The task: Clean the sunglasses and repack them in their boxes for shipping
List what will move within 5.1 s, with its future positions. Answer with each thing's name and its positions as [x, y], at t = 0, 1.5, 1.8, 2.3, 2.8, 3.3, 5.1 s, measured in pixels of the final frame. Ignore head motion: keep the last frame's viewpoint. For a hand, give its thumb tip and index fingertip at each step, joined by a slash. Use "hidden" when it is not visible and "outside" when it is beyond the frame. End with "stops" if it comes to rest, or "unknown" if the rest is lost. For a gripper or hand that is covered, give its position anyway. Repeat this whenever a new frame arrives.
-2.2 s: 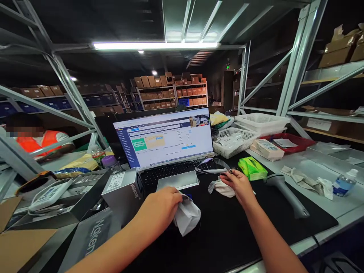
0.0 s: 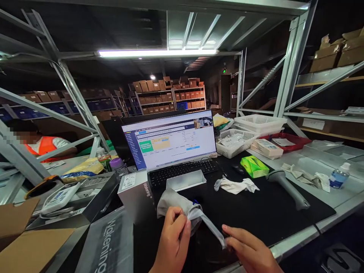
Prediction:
sunglasses: [209, 227] [194, 209] [205, 201] [205, 204] hidden hidden hidden
gray drawstring pouch: [177, 206] [150, 229] [190, 197] [183, 197] [184, 208] [185, 215] [184, 215]
left hand: [187, 221]/[189, 233] [181, 210]/[182, 216] [194, 195]/[195, 202] [199, 205]/[198, 208] [203, 226]/[206, 230] [179, 205]/[177, 201] [177, 262]/outside
right hand: [235, 250]/[224, 242] [201, 216]/[196, 220] [215, 208]/[208, 211] [212, 207]/[206, 208] [202, 210]/[197, 210] [206, 221]/[193, 219] [222, 176]/[225, 179]

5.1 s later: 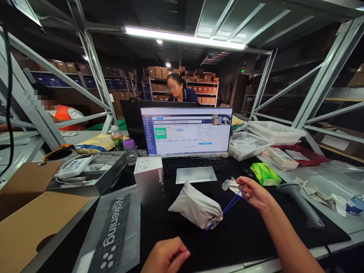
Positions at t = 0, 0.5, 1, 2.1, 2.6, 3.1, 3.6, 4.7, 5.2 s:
gray drawstring pouch: [197, 207] [197, 200] [208, 179] [195, 199] [196, 198] [196, 222] [186, 227] [208, 220] hidden
black zippered glasses case: hidden hidden [191, 218] [199, 234] [199, 232] [194, 236] [185, 234] [204, 223] [205, 228]
left hand: [188, 250]/[184, 262] [179, 209]/[180, 210] [176, 235]/[181, 213] [191, 266]/[213, 239] [217, 265]/[215, 233] [202, 251]/[200, 241] [202, 255]/[193, 241] [188, 239]/[195, 201] unknown
right hand: [240, 177]/[241, 180] [208, 195]/[211, 166] [212, 184]/[204, 163] [206, 204]/[191, 186] [203, 203]/[192, 183] [206, 217]/[193, 214] [195, 234]/[179, 221] [224, 267]/[205, 228] [232, 251]/[229, 221]

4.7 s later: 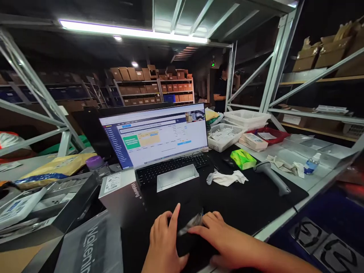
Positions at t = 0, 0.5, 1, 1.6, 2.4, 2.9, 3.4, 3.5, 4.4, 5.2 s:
black zippered glasses case: [189, 227] [190, 232] [192, 236] [185, 245] [175, 226] [188, 223] [189, 206] [195, 192] [176, 176] [174, 180]
open inner box tray: [178, 181] [178, 181] [178, 181] [178, 181] [178, 181] [178, 181] [178, 181] [178, 181] [182, 189] [177, 188]
right hand: [213, 264]/[190, 232] [216, 247]/[211, 218] [216, 228]/[223, 234] [166, 230]/[182, 232] [186, 205]/[194, 217] [189, 179]/[196, 187] [206, 217]/[198, 180] [209, 186]/[207, 164] [185, 159]/[190, 158] [182, 169]/[188, 165]

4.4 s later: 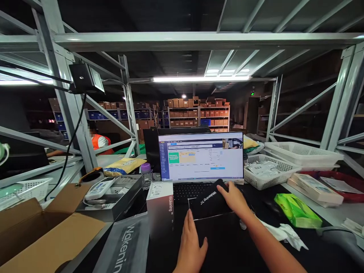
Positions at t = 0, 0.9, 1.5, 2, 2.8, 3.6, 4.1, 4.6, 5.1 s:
black zippered glasses case: [208, 202] [205, 206] [211, 210] [209, 203] [213, 200] hidden hidden hidden hidden
open inner box tray: [212, 220] [207, 217] [211, 219] [210, 214] [212, 212] hidden hidden hidden hidden
Wakening box sleeve with glasses graphic: [161, 208] [161, 208] [161, 208] [147, 202] [168, 205] [207, 217] [198, 240] [201, 234] [201, 234]
left hand: [200, 238]/[189, 212] [199, 237]/[188, 212] [176, 205]/[154, 192] [134, 204]/[136, 207] [161, 204]/[149, 210] unknown
right hand: [220, 185]/[224, 187] [215, 197]/[221, 194] [229, 222]/[223, 197] [229, 220]/[219, 193] [232, 222]/[220, 189] [221, 232]/[214, 192] [230, 249]/[213, 205] [266, 204]/[265, 195] [266, 205]/[266, 195]

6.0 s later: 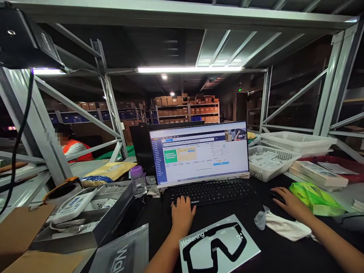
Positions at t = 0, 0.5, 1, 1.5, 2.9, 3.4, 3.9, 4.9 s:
right hand: [274, 198]/[270, 191] [274, 199]/[270, 191] [274, 199]/[270, 190] [232, 194]/[228, 189] [200, 203]/[200, 196] [204, 199]/[204, 197] [204, 197]/[201, 197] [198, 200]/[195, 195]

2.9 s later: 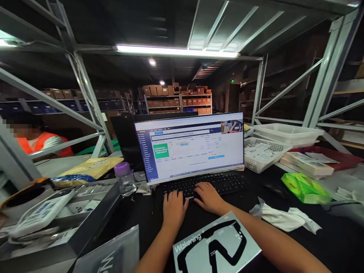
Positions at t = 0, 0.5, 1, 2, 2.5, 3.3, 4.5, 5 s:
right hand: [195, 199]/[194, 192] [199, 195]/[199, 192] [198, 193]/[196, 193] [192, 197]/[189, 192] [190, 193]/[188, 184] [199, 191]/[196, 185] [197, 192]/[192, 189] [194, 188]/[189, 179]

